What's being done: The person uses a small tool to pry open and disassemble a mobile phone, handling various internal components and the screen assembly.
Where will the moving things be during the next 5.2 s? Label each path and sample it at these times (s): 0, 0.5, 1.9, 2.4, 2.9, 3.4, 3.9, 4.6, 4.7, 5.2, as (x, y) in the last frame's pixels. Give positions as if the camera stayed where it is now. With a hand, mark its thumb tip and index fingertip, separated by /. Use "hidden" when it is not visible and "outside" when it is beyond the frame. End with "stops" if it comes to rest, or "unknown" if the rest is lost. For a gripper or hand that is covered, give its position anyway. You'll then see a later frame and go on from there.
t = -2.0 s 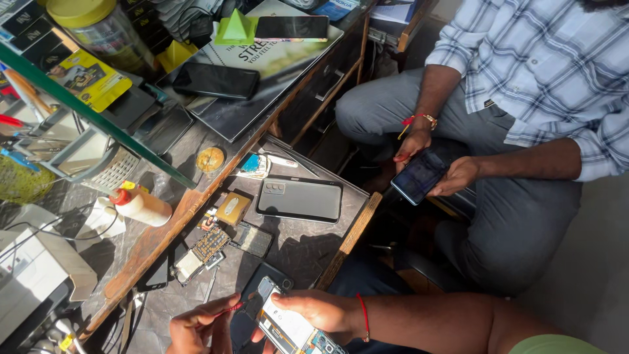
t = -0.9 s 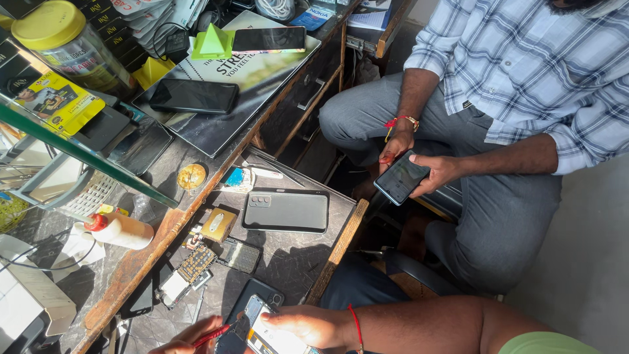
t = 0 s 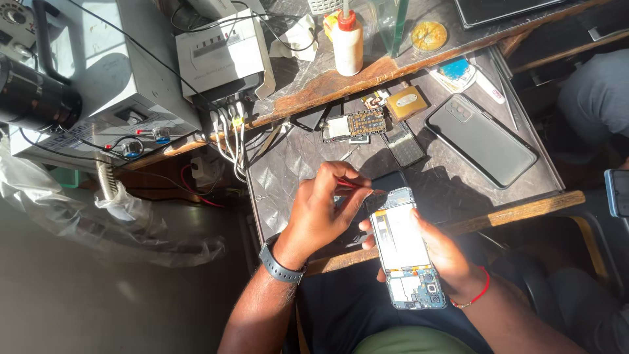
opened smartphone with exposed battery: (404, 249) (404, 248) (407, 255) (407, 256) (407, 254) (406, 252) (406, 252) (405, 261) (400, 257) (385, 243)
red tweezers: (352, 185) (364, 193) (399, 191) (389, 197) (388, 196) (388, 189) (387, 192) (365, 192) (363, 192) (352, 192)
left hand: (369, 190)/(351, 174) (385, 200)/(358, 183) (396, 199)/(382, 191) (387, 226)/(385, 198) (383, 205)/(390, 190) (392, 198)/(370, 184) (390, 197)/(373, 192) (379, 199)/(385, 182) (380, 191)/(378, 183) (372, 187)/(357, 182)
right hand: (414, 212)/(376, 213) (420, 203)/(372, 216) (433, 200)/(374, 212) (433, 197)/(373, 214) (434, 199)/(375, 213) (435, 201)/(374, 211) (432, 200)/(374, 216) (421, 204)/(368, 231) (410, 209)/(370, 233) (392, 211)/(364, 223)

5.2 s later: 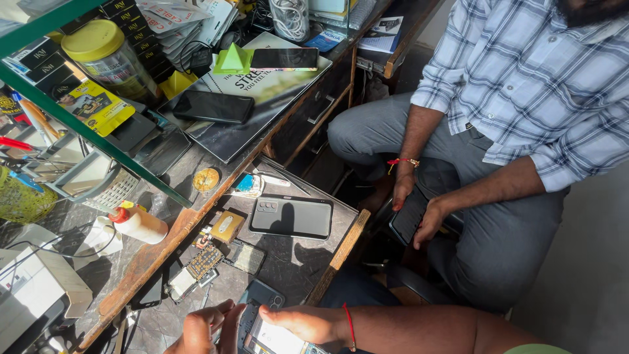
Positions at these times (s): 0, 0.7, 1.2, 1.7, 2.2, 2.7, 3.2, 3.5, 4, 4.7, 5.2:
opened smartphone with exposed battery: (283, 341) (277, 338) (276, 340) (278, 339) outside outside (276, 348) stops
red tweezers: (216, 328) (212, 326) (218, 322) (217, 321) (211, 323) (189, 334) (186, 334) (185, 335) (183, 336) (194, 332) (205, 332)
left hand: (233, 308)/(214, 317) (223, 312)/(207, 322) (224, 312)/(205, 319) (220, 313)/(203, 314) (220, 330)/(194, 323) (210, 328)/(176, 327) (209, 328)/(179, 321) (219, 324)/(195, 317) (199, 327)/(170, 323) (216, 324)/(188, 324) (214, 327)/(193, 323)
right hand: (267, 311)/(258, 339) (267, 310)/(255, 328) (269, 312)/(254, 333) (269, 309)/(255, 335) (266, 305)/(242, 351) (261, 304)/(233, 344) (268, 290)/(228, 332) (271, 289)/(235, 333) (271, 289)/(232, 329) (268, 292)/(234, 337) (274, 289)/(238, 333)

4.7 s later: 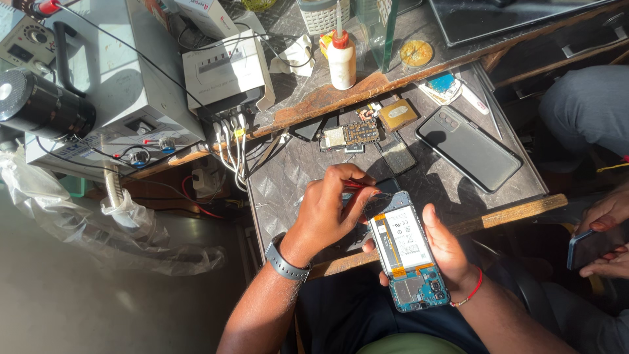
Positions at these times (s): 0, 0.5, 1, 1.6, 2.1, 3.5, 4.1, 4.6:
red tweezers: (356, 185) (365, 192) (375, 200) (344, 181) (370, 191) (376, 196) (375, 197) hidden
left hand: (375, 193)/(357, 175) (368, 193)/(358, 177) (393, 209)/(375, 193) (364, 188)/(346, 173) (386, 196)/(364, 185) (392, 203)/(371, 188) (390, 203)/(370, 188) (373, 195)/(362, 179)
right hand: (432, 202)/(374, 213) (438, 204)/(377, 213) (435, 205)/(375, 216) (445, 206)/(381, 200) (440, 207)/(376, 216) (435, 206)/(375, 217) (435, 208)/(376, 219) (457, 209)/(384, 203)

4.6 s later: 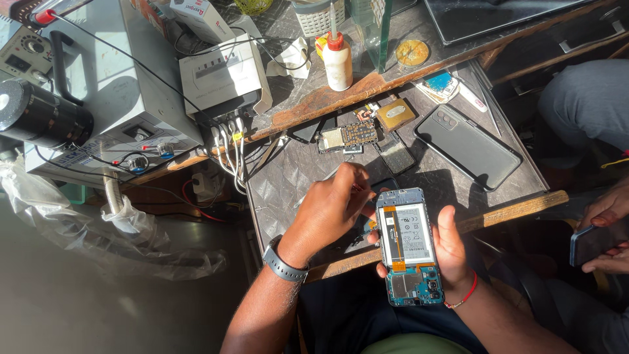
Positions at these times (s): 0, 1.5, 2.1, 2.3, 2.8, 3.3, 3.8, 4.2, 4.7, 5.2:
opened smartphone with exposed battery: (410, 247) (419, 264) (427, 294) (427, 287) (415, 239) (409, 235) stops
small dark phone speaker cover: (400, 197) (413, 227) (425, 266) (423, 257) (409, 212) (403, 206) (408, 203) (409, 202) (406, 201) (399, 200)
left hand: (370, 193)/(359, 178) (362, 209)/(352, 200) (410, 276)/(399, 266) (406, 267)/(392, 253) (389, 220)/(379, 214) (384, 214)/(368, 203) (379, 217)/(381, 205) (379, 222)/(380, 203) (384, 216)/(383, 200) (381, 214)/(383, 192)
right hand: (454, 205)/(382, 201) (473, 242)/(387, 224) (472, 298)/(399, 270) (471, 289)/(397, 263) (450, 246)/(387, 216) (449, 241)/(385, 203) (445, 243)/(386, 216) (443, 242)/(385, 211) (444, 234)/(384, 210) (434, 211)/(383, 216)

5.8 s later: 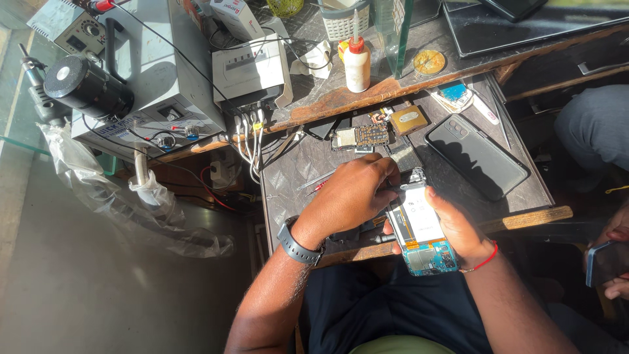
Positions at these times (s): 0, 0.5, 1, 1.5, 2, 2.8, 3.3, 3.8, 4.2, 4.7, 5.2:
opened smartphone with exposed battery: (420, 222) (422, 221) (423, 221) (424, 225) (421, 229) (420, 236) (425, 227) (428, 214) (438, 214) (445, 216) (449, 216)
small dark phone speaker cover: (407, 184) (402, 183) (385, 196) (352, 199) hidden hidden hidden (356, 196) stops
left hand: (393, 197)/(391, 181) (396, 199)/(398, 192) (374, 202)/(372, 193) (350, 203)/(343, 195) (400, 201)/(404, 188) (395, 205)/(399, 196) (396, 226)/(404, 206) (401, 241)/(404, 228) (410, 237)/(406, 225) (413, 236)/(408, 226) (416, 233)/(413, 224)
right hand: (431, 187)/(392, 201) (448, 185)/(398, 195) (453, 184)/(398, 191) (449, 188)/(395, 192) (435, 204)/(399, 206) (434, 220)/(393, 211) (450, 210)/(400, 208) (470, 189)/(414, 174) (480, 201)/(427, 174) (490, 216)/(441, 177) (493, 221)/(447, 178)

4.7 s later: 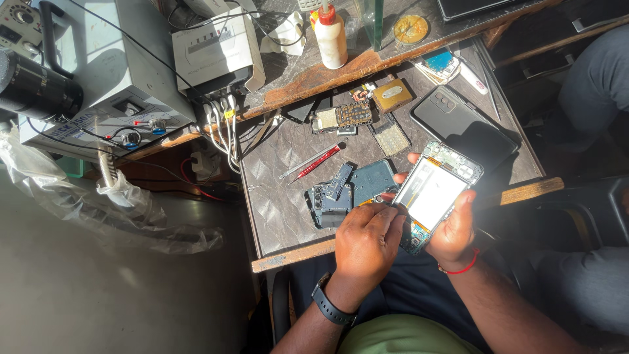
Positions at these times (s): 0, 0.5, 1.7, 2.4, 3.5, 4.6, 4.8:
opened smartphone with exposed battery: (432, 196) (436, 195) (439, 194) (436, 193) (428, 209) (387, 204) (401, 184)
left hand: (401, 218)/(394, 209) (403, 215)/(399, 206) (399, 215)/(395, 198) (434, 242)/(402, 192) (414, 247)/(392, 190) (369, 204)/(341, 173) (411, 257)/(395, 225)
right hand: (478, 193)/(427, 155) (481, 198)/(434, 155) (484, 191)/(436, 153) (480, 187)/(432, 154) (457, 194)/(419, 180) (427, 195)/(368, 204) (437, 184)/(384, 179)

